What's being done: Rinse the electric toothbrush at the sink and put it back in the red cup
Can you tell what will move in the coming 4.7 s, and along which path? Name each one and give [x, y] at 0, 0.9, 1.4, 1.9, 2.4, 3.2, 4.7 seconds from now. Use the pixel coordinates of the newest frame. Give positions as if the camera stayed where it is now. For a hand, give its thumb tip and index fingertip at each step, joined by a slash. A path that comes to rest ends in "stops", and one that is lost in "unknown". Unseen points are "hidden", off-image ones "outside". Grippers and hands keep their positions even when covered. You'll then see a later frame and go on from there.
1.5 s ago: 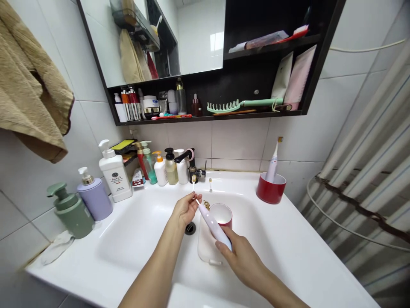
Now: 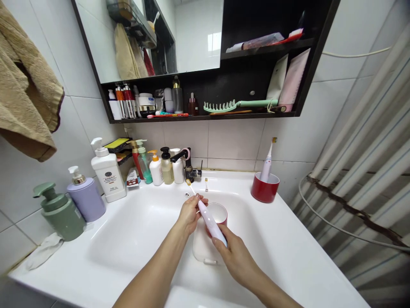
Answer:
lilac and blue electric toothbrush: [209, 221] [211, 220] [211, 223] [222, 205] [215, 203] [239, 168] [241, 167]
red cup with gold handle: [217, 216] [217, 216] [217, 216] [217, 216] [218, 230] [240, 186] [243, 184]
left hand: [199, 195]/[202, 198] [202, 192]/[204, 198] [203, 191]/[206, 197] [209, 198]/[210, 198] [212, 229]/[216, 223] [236, 184]/[239, 185] [218, 163]/[233, 187]
right hand: [216, 237]/[210, 229] [214, 237]/[209, 226] [211, 234]/[207, 225] [220, 205]/[215, 209] [214, 200]/[213, 203] [240, 170]/[241, 168] [259, 165]/[255, 181]

